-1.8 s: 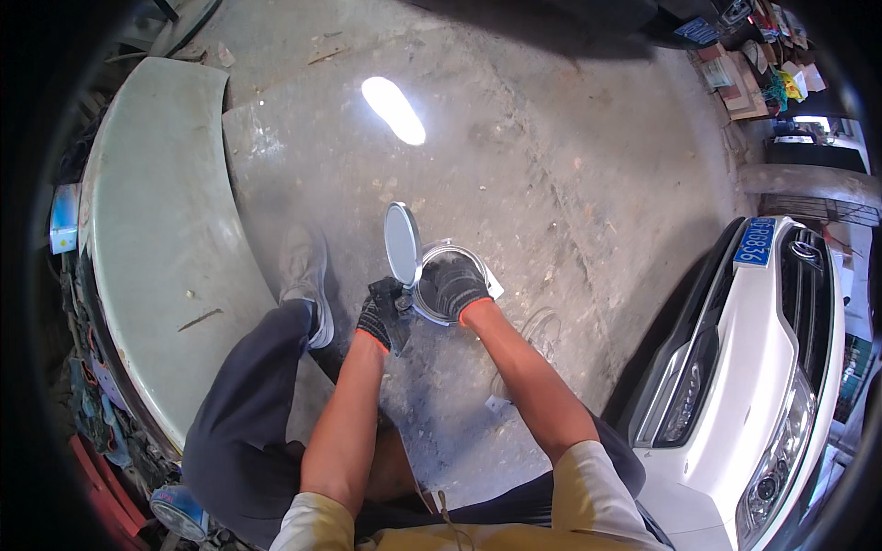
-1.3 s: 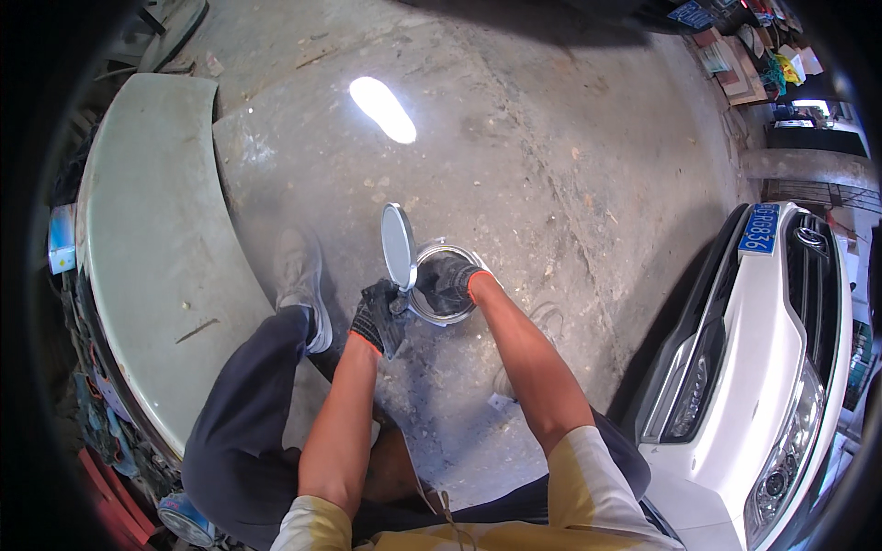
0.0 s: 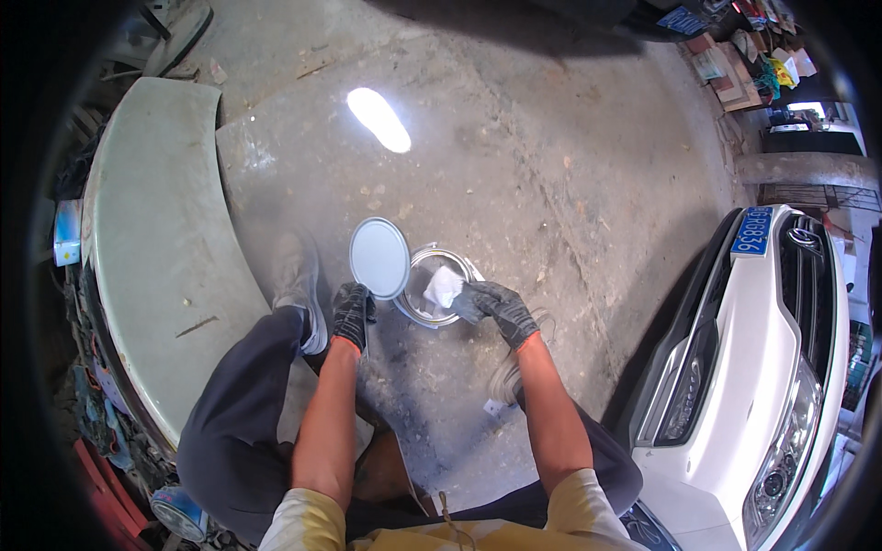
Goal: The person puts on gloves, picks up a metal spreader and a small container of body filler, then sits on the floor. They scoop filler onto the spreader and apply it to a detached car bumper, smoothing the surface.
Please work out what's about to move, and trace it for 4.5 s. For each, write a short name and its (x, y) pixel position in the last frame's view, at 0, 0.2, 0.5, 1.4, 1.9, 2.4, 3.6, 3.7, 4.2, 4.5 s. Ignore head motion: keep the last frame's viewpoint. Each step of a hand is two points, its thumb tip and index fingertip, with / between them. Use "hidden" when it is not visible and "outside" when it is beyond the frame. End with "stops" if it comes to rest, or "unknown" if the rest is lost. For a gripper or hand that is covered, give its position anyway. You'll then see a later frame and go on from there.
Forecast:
round metal can lid: (379, 258) (415, 272) (435, 281) hidden hidden hidden hidden hidden hidden hidden
metal spreader blade: (455, 295) (489, 284) (523, 286) (587, 455) (551, 478) (630, 451) (602, 439) (568, 462) (538, 458) (558, 414)
wide metal spreader blade: (392, 324) (392, 321) (421, 324) (490, 356) (497, 487) (518, 516) (507, 482) (513, 484) (506, 483) (476, 448)
left hand: (364, 288)/(364, 293) (385, 292)/(378, 291) (403, 293)/(388, 288) (456, 332)/(462, 312) (440, 486)/(449, 459) (439, 521)/(451, 503) (438, 464)/(439, 461) (457, 472)/(459, 462) (443, 469)/(442, 469) (416, 429)/(418, 432)
right hand: (477, 297)/(470, 285) (509, 295)/(506, 281) (544, 302)/(540, 285) (617, 475)/(624, 462) (586, 492)/(592, 490) (628, 481)/(652, 457) (569, 456)/(579, 410) (550, 483)/(540, 427) (520, 447)/(515, 430) (573, 445)/(566, 428)

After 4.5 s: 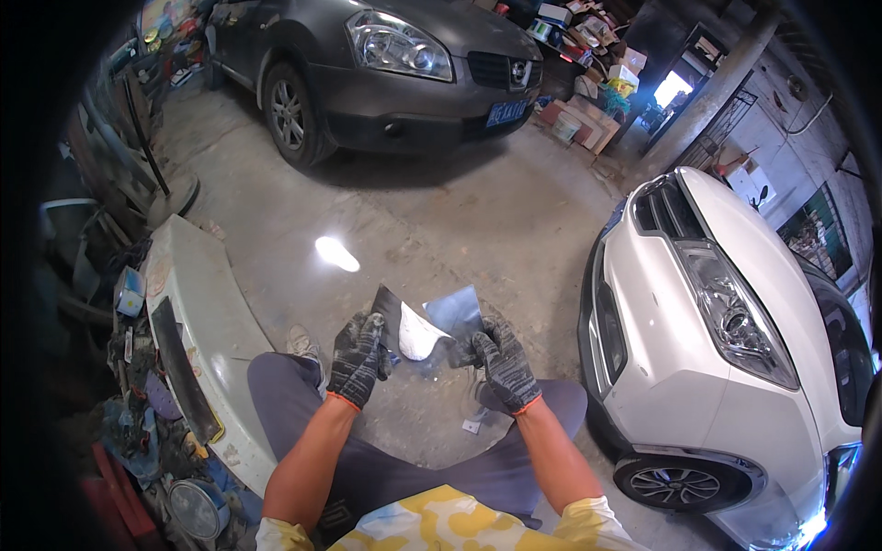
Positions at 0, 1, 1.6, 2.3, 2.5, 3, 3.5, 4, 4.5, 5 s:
metal spreader blade: (456, 320) hidden hidden (334, 254) (334, 265) (336, 258) (341, 262) (347, 262) stops
wide metal spreader blade: (411, 332) (384, 288) (366, 272) (399, 268) (390, 277) (393, 277) (397, 282) (403, 283) stops
white hardener tube: (425, 334) (425, 334) (434, 354) (450, 312) (438, 318) (433, 347) (432, 347) (443, 315) (424, 309) (422, 309)
left hand: (376, 316)/(380, 328) (353, 266)/(354, 266) (336, 254)/(338, 263) (370, 250)/(377, 264) (362, 261)/(370, 271) (368, 262)/(377, 275) (374, 267)/(381, 279) (379, 269)/(385, 282) (382, 275)/(384, 285) unknown
right hand: (478, 338)/(471, 333) (435, 322)/(439, 320) (432, 360)/(437, 354) (450, 333)/(443, 330) (441, 323)/(441, 314) (434, 338)/(428, 334) (441, 326)/(434, 332) (440, 316)/(449, 325) (432, 310)/(447, 306) (429, 310)/(440, 307)

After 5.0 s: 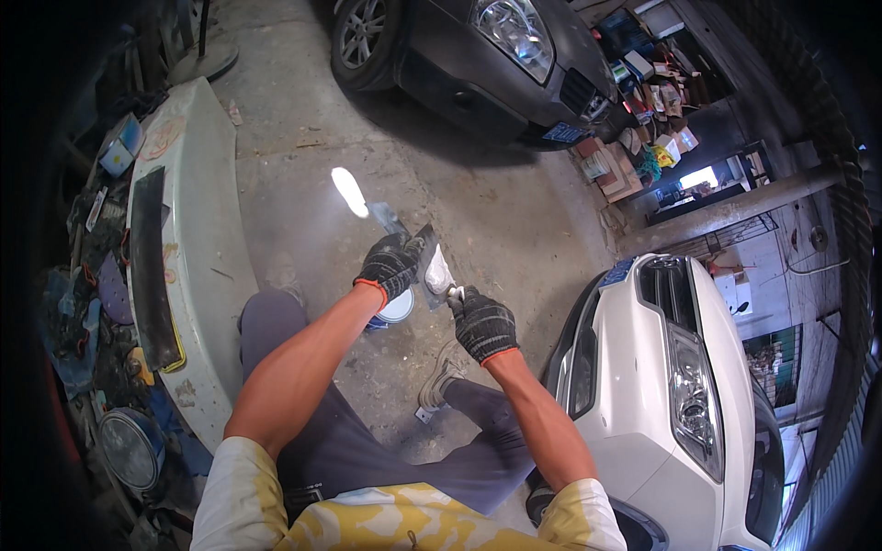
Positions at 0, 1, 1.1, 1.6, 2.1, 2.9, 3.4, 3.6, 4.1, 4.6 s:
metal spreader blade: (386, 218) (383, 217) (381, 216) (377, 215) (376, 217) (375, 225) (372, 226) (366, 223) (313, 185) (407, 241)
wide metal spreader blade: (434, 265) (434, 262) (434, 262) (434, 258) (437, 257) (437, 256) (436, 253) (429, 247) (393, 217) (444, 296)
white hardener tube: (458, 299) (469, 292) (474, 291) (470, 299) (462, 293) (458, 303) (456, 299) (465, 301) (401, 306) (420, 305)
right hand: (453, 298)/(461, 298) (473, 290)/(484, 295) (475, 289)/(482, 293) (475, 294)/(471, 298) (468, 286)/(467, 291) (462, 277)/(460, 286) (464, 279)/(467, 277) (482, 271)/(477, 274) (406, 300)/(405, 302) (436, 284)/(427, 282)

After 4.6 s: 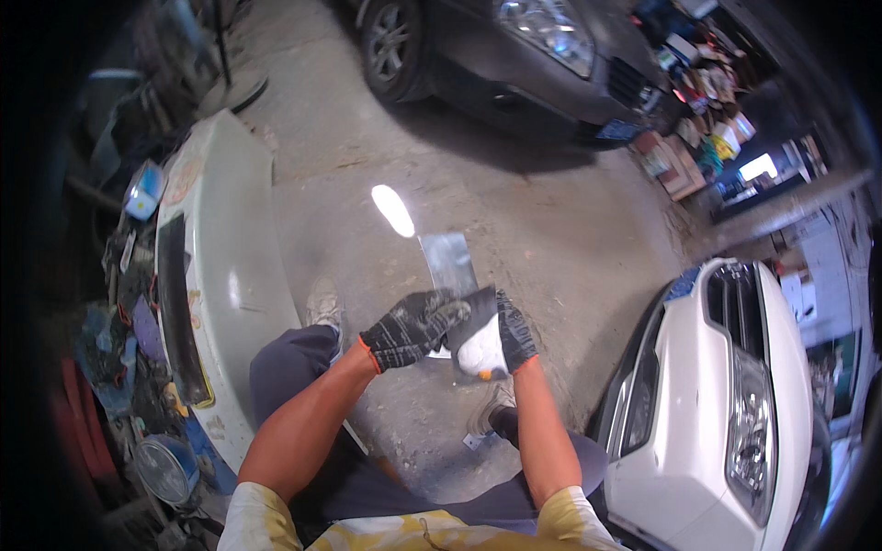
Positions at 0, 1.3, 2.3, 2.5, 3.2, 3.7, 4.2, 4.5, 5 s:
metal spreader blade: (449, 264) (469, 397) (483, 408) (493, 403) (549, 381) (514, 366) (525, 411) (499, 407) (513, 400)
wide metal spreader blade: (477, 337) (444, 374) (445, 373) (458, 383) (448, 364) (475, 413) (455, 380) (455, 367) (458, 372)
left hand: (458, 319)/(463, 310) (422, 379)/(421, 365) (419, 373)/(426, 373) (432, 378)/(437, 376) (406, 363)/(409, 350) (432, 413)/(444, 401) (414, 372)/(415, 351) (427, 369)/(425, 348) (407, 366)/(415, 347)
right hand: (482, 311)/(473, 308) (484, 398)/(481, 406) (518, 435)/(510, 416) (511, 433)/(505, 412) (554, 404)/(558, 383) (519, 385)/(514, 376) (528, 438)/(523, 408) (517, 437)/(513, 417) (536, 418)/(523, 400)

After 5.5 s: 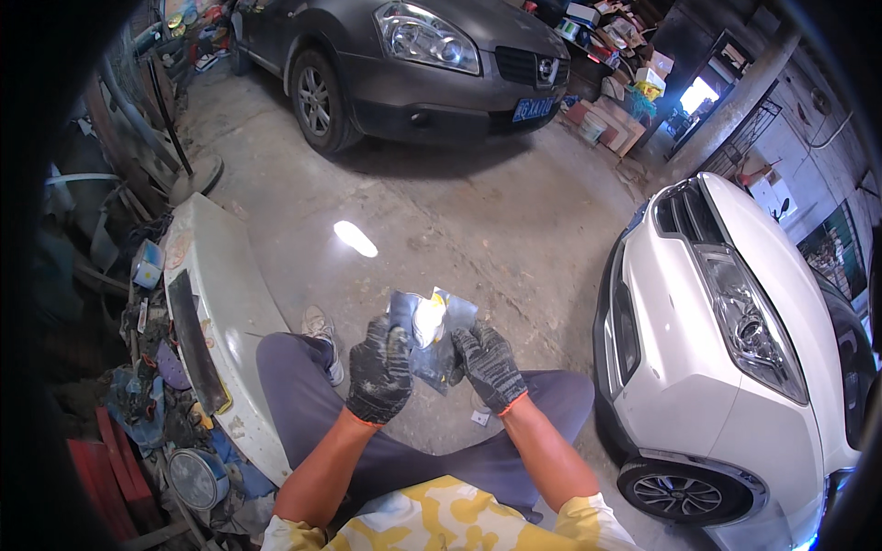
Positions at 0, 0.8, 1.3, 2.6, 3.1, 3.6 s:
metal spreader blade: (452, 320) (467, 317) (476, 284) (454, 293) (427, 324) (427, 309)
wide metal spreader blade: (419, 339) (406, 316) (414, 326) (417, 339) (398, 309) (417, 327)
left hand: (394, 346)/(399, 325) (366, 312)/(368, 305) (373, 332)/(371, 312) (383, 326)/(392, 319) (376, 309)/(383, 304) (386, 318)/(394, 310)
right hand: (456, 337)/(453, 343) (486, 321)/(483, 306) (497, 298)/(489, 284) (474, 297)/(468, 285) (468, 342)/(449, 321) (466, 328)/(446, 303)

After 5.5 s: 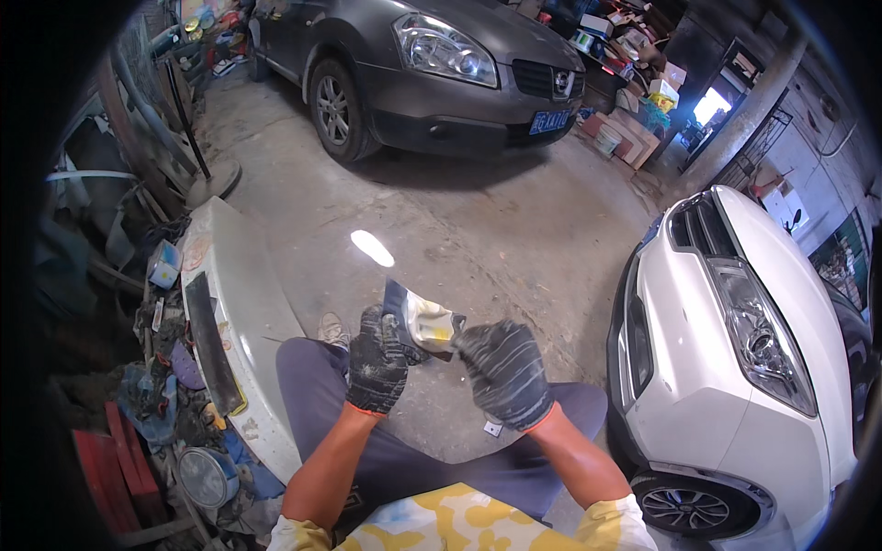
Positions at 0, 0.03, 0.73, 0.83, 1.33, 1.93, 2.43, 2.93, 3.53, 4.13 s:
metal spreader blade: (466, 347) (449, 329) (505, 314) (482, 321) (461, 308) (467, 319) (438, 329) (492, 309) (465, 303) (463, 317)
wide metal spreader blade: (422, 321) (418, 322) (411, 315) (403, 312) (441, 350) (421, 327) (414, 319) (403, 313) (435, 348) (414, 325)
left hand: (397, 328)/(390, 311) (399, 331)/(391, 312) (370, 321)/(370, 314) (366, 331)/(366, 315) (410, 358)/(411, 342) (379, 317)/(387, 314) (404, 337)/(396, 317) (360, 320)/(361, 314) (401, 353)/(399, 339) (380, 326)/(381, 317)
right hand: (472, 352)/(456, 331) (471, 353)/(456, 331) (505, 327)/(497, 308) (494, 329)/(489, 319) (473, 320)/(466, 324) (487, 342)/(472, 322) (474, 348)/(459, 326) (505, 329)/(500, 314) (478, 314)/(475, 317) (480, 350)/(468, 326)

